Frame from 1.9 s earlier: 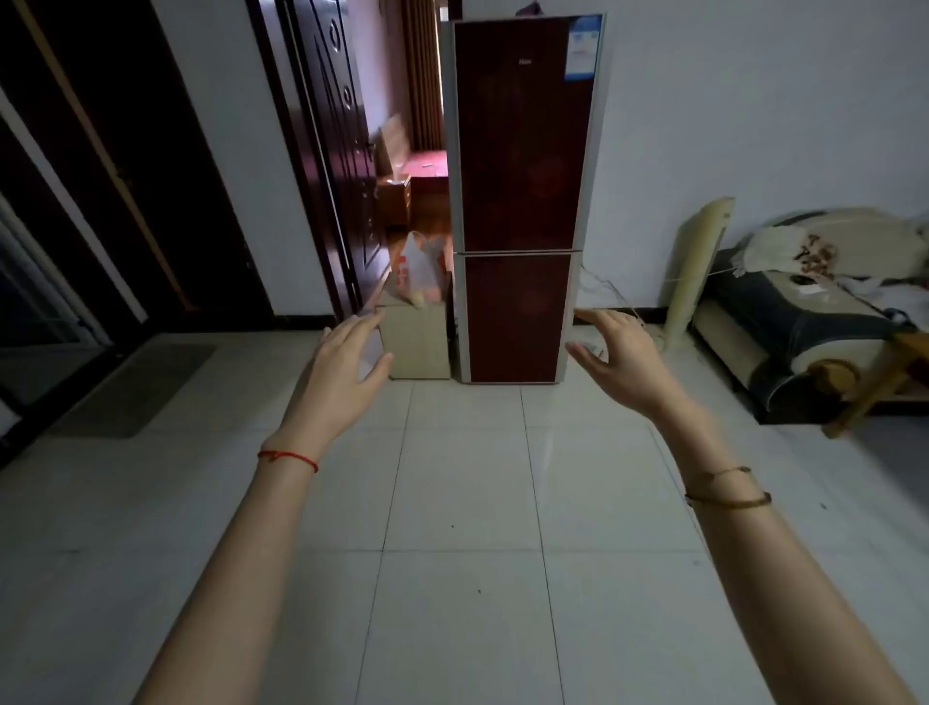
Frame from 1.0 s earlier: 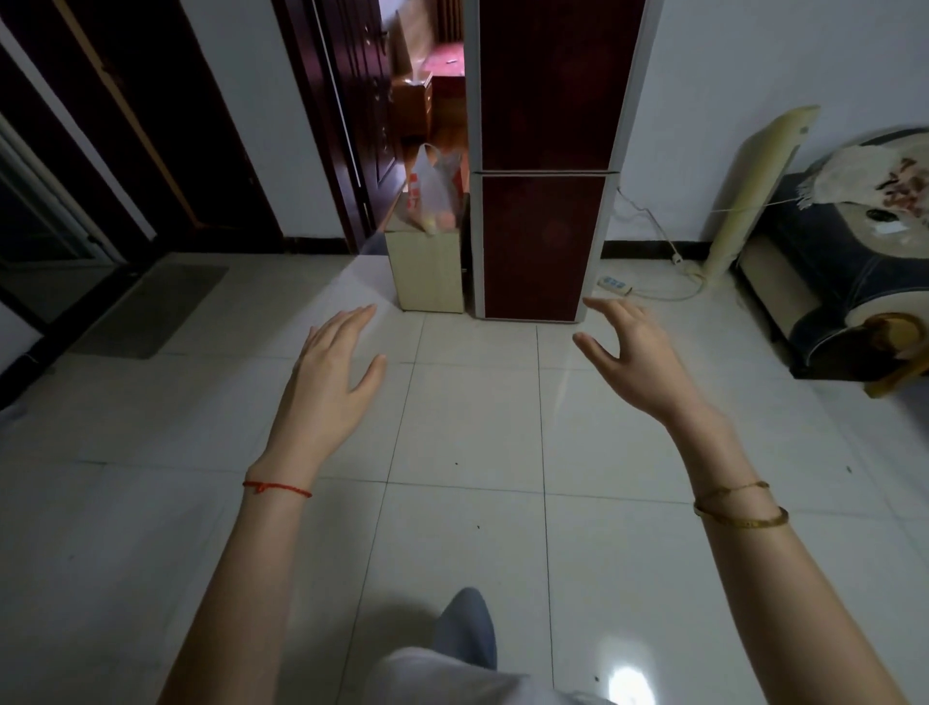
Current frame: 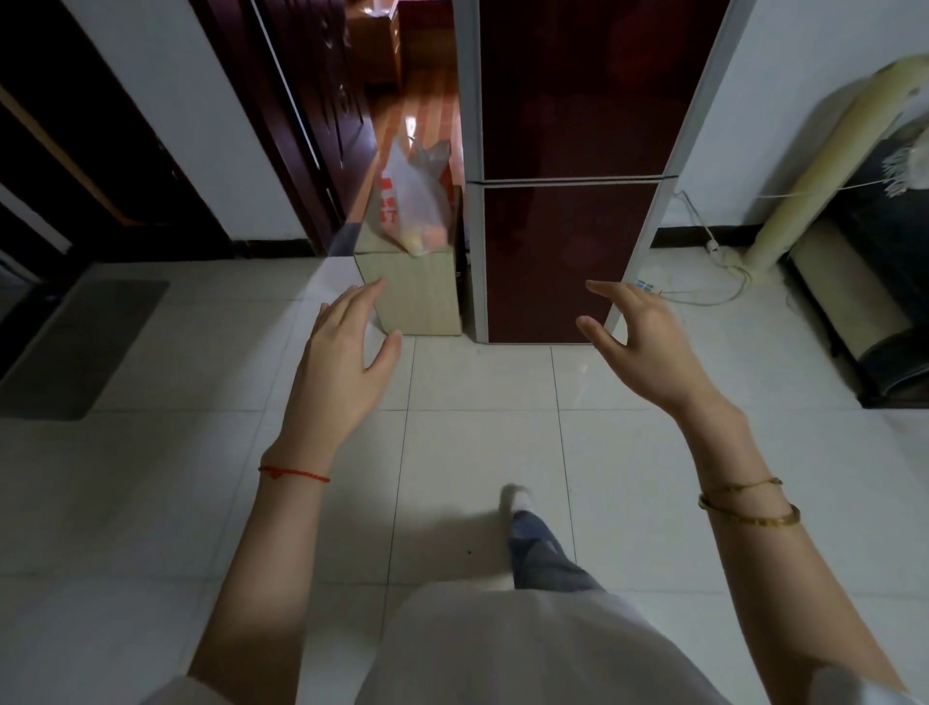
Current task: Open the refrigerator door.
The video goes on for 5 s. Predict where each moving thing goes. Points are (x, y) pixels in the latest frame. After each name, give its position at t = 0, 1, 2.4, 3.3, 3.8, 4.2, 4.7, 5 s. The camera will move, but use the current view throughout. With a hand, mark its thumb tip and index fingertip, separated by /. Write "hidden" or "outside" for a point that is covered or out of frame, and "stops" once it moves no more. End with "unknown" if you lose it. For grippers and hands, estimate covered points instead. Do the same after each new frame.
dark red upper refrigerator door: (592, 84) (592, 84) (592, 84) outside outside (669, 8) (743, 18) (790, 11)
left hand: (393, 331)/(380, 280) (369, 113)/(361, 84) (454, 26)/(447, 0) (462, 36)/(460, 29) (462, 69)/(472, 37) (475, 33)/outside (536, 56)/outside (580, 68)/(606, 5)
right hand: (581, 318)/(590, 285) (471, 107)/(477, 90) outside outside outside outside (594, 7)/outside (685, 21)/outside

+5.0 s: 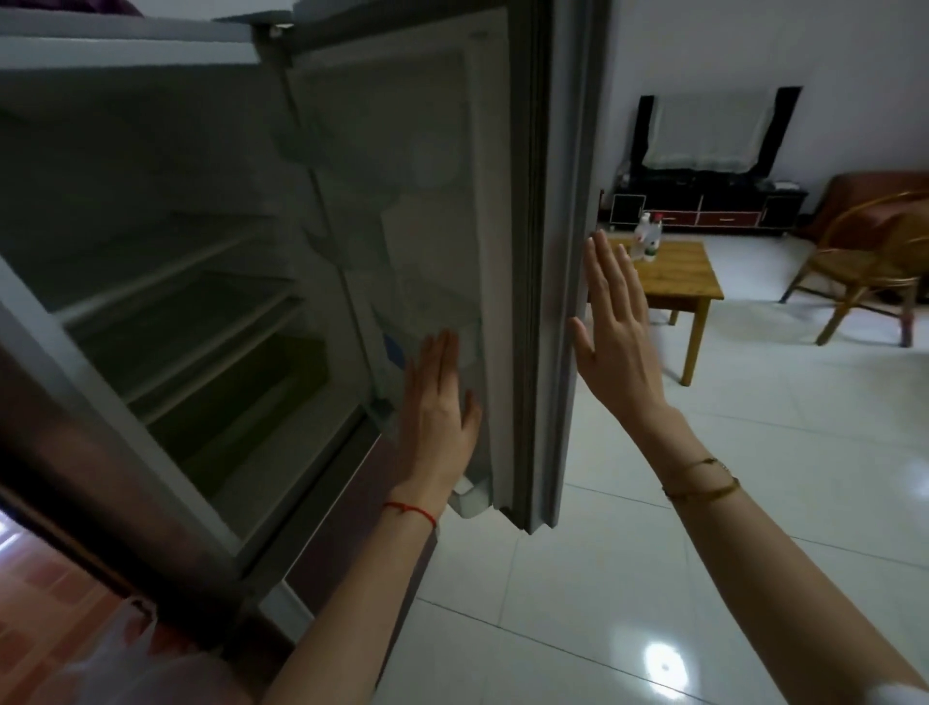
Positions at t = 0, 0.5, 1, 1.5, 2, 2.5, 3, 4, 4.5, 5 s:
dark red upper refrigerator door: (436, 262) (490, 219) (508, 196) (486, 180) (456, 177) (469, 179) (510, 169) (525, 216) (525, 216) hidden
left hand: (470, 393)/(451, 337) (557, 333)/(551, 285) (591, 280)/(587, 239) (583, 249)/(580, 216) (565, 225)/(563, 198) (564, 214)/(557, 194) (567, 220)/(555, 192) (545, 384)/(515, 378) (467, 567)/(417, 583) (272, 702)/outside
right hand: (579, 313)/(601, 246) (654, 256)/(661, 200) (638, 211)/(639, 173) (607, 182)/(605, 155) (564, 165)/(559, 151) (560, 164)/(555, 146) (576, 161)/(572, 140) (523, 301)/(498, 295) (445, 419)/(414, 414) (309, 521)/(283, 520)

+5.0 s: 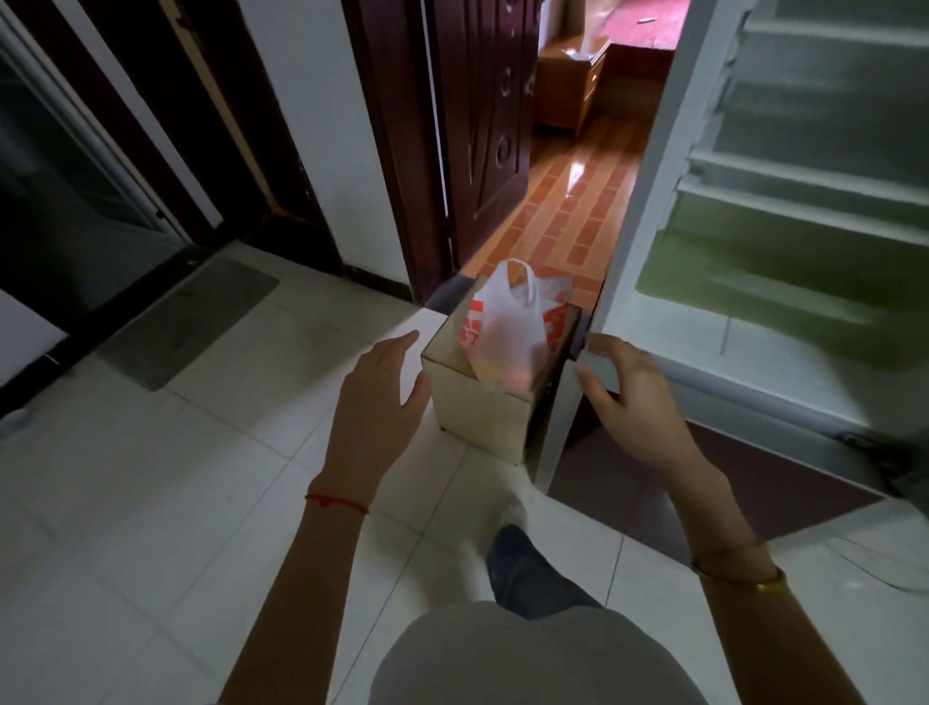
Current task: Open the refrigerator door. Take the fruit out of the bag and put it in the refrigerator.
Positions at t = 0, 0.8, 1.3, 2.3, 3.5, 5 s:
white plastic bag with red print: (511, 329) (511, 329) (501, 323) (510, 341) (507, 328) (588, 418)
orange: hidden hidden hidden (520, 281) (517, 264) (577, 359)
left hand: (425, 370)/(417, 332) (444, 210)/(449, 192) (465, 214)/(479, 201) (521, 271)/(540, 261) (515, 242)/(520, 248) (601, 255)/(619, 231)
right hand: (578, 369)/(582, 348) (536, 231)/(540, 232) (510, 245)/(517, 256) (535, 288)/(535, 298) (534, 279)/(532, 285) (749, 320)/(742, 328)

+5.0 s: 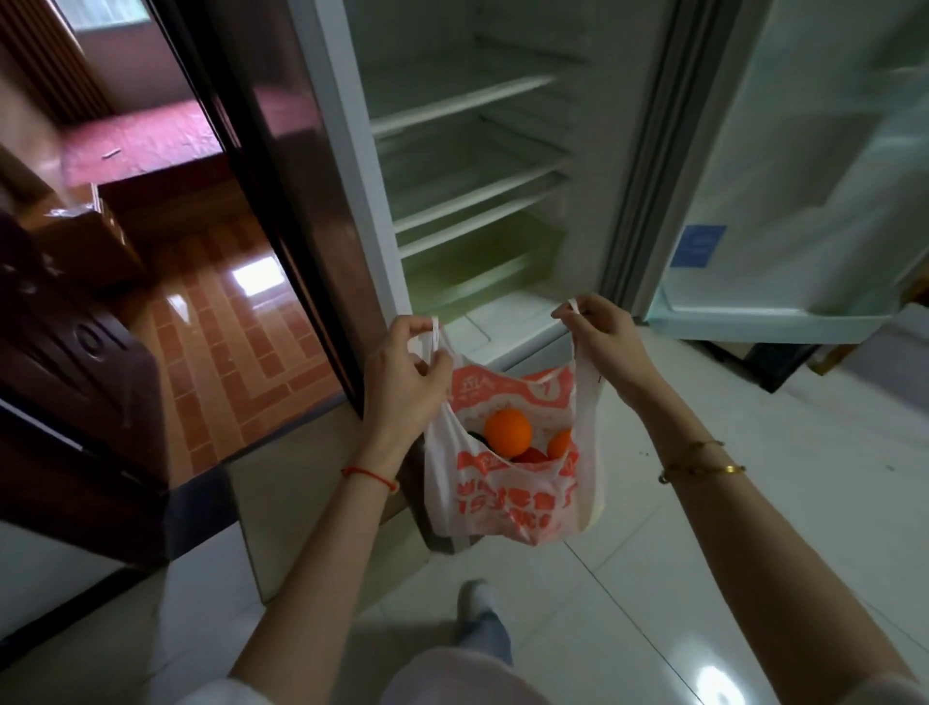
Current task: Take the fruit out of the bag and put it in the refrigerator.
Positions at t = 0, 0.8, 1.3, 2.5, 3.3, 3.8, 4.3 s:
white plastic bag with red print: (511, 458) (523, 265) (553, 280) (551, 272) (576, 264) stops
orange: (508, 432) (517, 241) (548, 254) (534, 250) (543, 249) (496, 300) (516, 264)
orange: (560, 445) (555, 248) (583, 267) (570, 251) hidden hidden (580, 255)
left hand: (445, 349)/(437, 322) (471, 210)/(456, 181) (500, 257)/(492, 221) (488, 258)/(461, 218) (516, 275)/(490, 230) (515, 267)/(489, 221) (514, 257)/(489, 210)
right hand: (561, 307)/(555, 314) (554, 168)/(544, 161) (564, 219)/(580, 223) (564, 181)/(558, 201) (514, 301)/(514, 288) (493, 305)/(501, 296) (528, 284)/(515, 251)

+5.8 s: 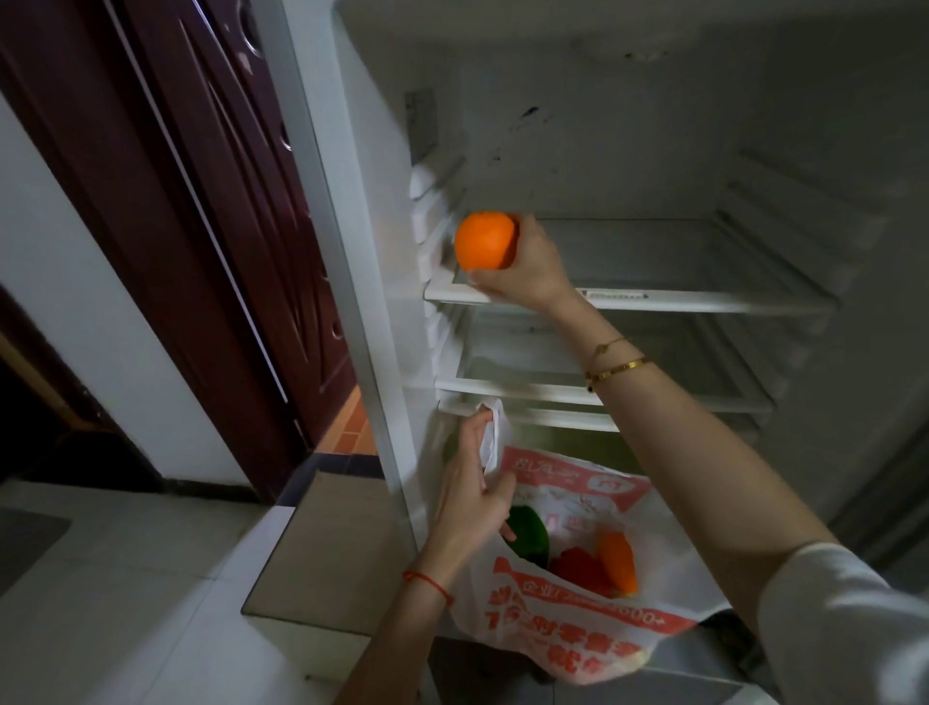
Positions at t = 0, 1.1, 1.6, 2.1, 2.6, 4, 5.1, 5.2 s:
white plastic bag with red print: (581, 567) (614, 587) (614, 587) (612, 585) (612, 575) (616, 595) (604, 580) (607, 589)
orange: (617, 561) (613, 557) (600, 527) (595, 458) (611, 269) (553, 247) stops
orange: hidden hidden hidden hidden hidden (547, 617) (530, 598) (528, 579)
left hand: (512, 472)/(499, 409) (537, 509)/(523, 435) (539, 506)/(525, 436) (524, 484)/(516, 425) (521, 482)/(512, 418) (516, 526)/(507, 457) (498, 533)/(499, 465) (499, 528)/(496, 459)
right hand: (470, 273)/(506, 217) (608, 555)/(609, 525) (588, 545)/(604, 504) (618, 442)/(594, 439) (594, 287)/(637, 254) (584, 580)/(589, 570) (514, 616)/(526, 567) (523, 608)/(534, 560)

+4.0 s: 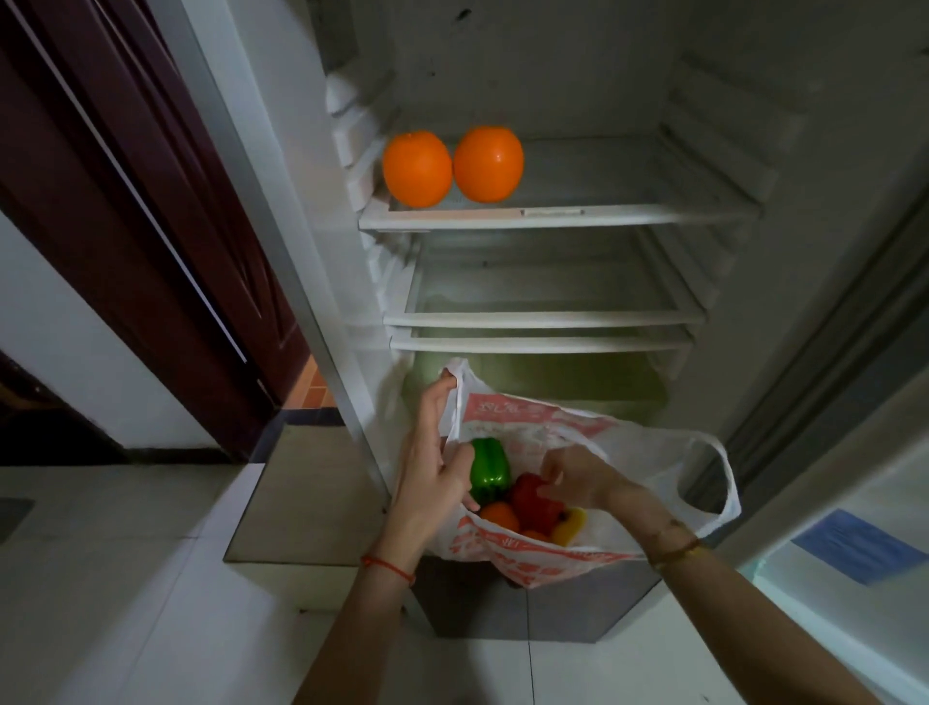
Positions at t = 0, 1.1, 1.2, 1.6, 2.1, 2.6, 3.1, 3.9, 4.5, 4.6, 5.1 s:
orange: (498, 517) (491, 510) (487, 493) (524, 408) (568, 246) (578, 149) (565, 161) stops
orange: (534, 536) (544, 541) (527, 530) hidden hidden hidden hidden (526, 541) (518, 548) (517, 547) (514, 482)
left hand: (467, 442)/(454, 379) (451, 451)/(447, 388) (452, 447)/(444, 383) (462, 431)/(451, 369) (467, 417)/(460, 358) (465, 409)/(460, 351) (467, 406)/(462, 353) (461, 437)/(476, 380) (450, 454)/(461, 395) (450, 453)/(463, 395) (457, 434)/(459, 375)
right hand: (538, 488)/(543, 479) (476, 526)/(487, 485) (482, 517)/(493, 476) (521, 445)/(528, 379) (541, 290)/(603, 217) (545, 180)/(613, 124) (544, 169)/(603, 145) (522, 511)/(526, 508) (517, 571)/(501, 530) (514, 559)/(496, 522) (517, 500)/(525, 460)

